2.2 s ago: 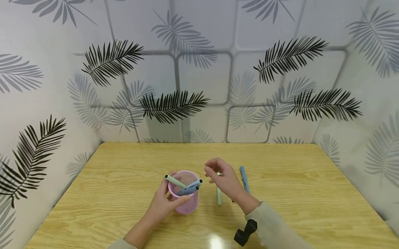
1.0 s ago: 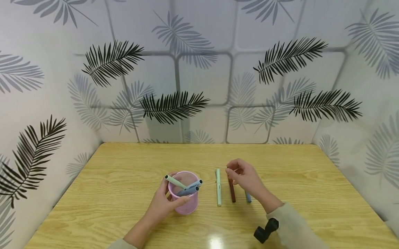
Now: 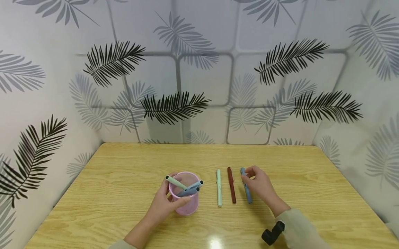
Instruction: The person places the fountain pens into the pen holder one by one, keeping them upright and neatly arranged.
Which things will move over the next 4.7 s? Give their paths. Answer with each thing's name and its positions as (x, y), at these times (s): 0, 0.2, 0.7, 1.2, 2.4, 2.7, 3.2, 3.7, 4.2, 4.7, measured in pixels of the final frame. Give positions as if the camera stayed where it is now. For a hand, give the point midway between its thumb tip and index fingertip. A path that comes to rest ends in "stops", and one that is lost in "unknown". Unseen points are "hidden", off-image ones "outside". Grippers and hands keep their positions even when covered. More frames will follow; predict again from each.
blue fountain pen: (246, 185) (246, 185) (246, 185) (246, 185) (249, 184) (249, 178) (249, 175) (245, 170) (241, 169) (233, 169)
right hand: (241, 170) (242, 170) (241, 171) (240, 174) (244, 170) (245, 164) (246, 161) (245, 159) (241, 157) (234, 157)

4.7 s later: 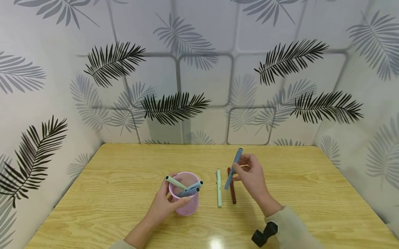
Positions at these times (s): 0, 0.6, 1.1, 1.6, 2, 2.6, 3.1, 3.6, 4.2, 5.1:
blue fountain pen: (233, 169) (225, 165) (217, 160) (206, 158) (201, 165) (196, 176) (193, 180) stops
right hand: (234, 158) (226, 155) (218, 150) (208, 149) (205, 154) (201, 164) (203, 166) (206, 167) (214, 168) (227, 166)

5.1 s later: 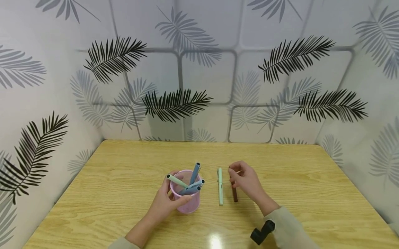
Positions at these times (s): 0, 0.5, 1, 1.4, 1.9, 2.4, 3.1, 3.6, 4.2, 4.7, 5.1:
dark red fountain pen: (234, 186) (234, 186) (234, 186) (234, 186) (233, 187) (233, 186) (236, 186) (237, 185) (239, 179) (236, 177) (233, 176)
right hand: (228, 165) (231, 167) (233, 168) (232, 169) (230, 171) (230, 171) (232, 172) (233, 168) (236, 162) (234, 160) (232, 159)

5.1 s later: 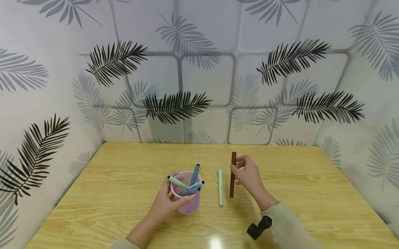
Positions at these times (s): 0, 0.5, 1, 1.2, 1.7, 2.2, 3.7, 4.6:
dark red fountain pen: (233, 175) (228, 171) (220, 165) (218, 163) (210, 165) (206, 169) (187, 181) (187, 181)
right hand: (231, 160) (227, 158) (222, 155) (220, 154) (215, 155) (212, 160) (206, 173) (213, 170)

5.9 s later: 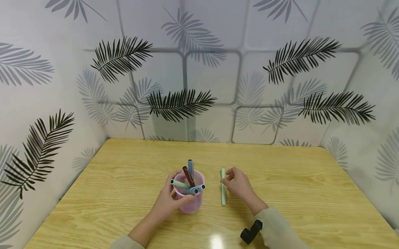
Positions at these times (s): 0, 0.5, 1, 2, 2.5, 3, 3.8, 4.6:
pale green fountain pen: (223, 187) (223, 187) (222, 186) (228, 191) (231, 189) (227, 180) (219, 161) (206, 169)
right hand: (223, 173) (222, 174) (221, 175) (222, 179) (225, 174) (224, 166) (220, 151) (209, 159)

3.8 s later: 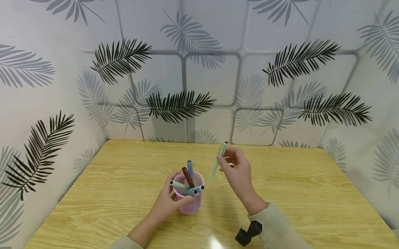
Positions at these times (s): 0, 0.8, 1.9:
pale green fountain pen: (218, 161) (205, 169) (199, 183)
right hand: (219, 152) (209, 160) (205, 171)

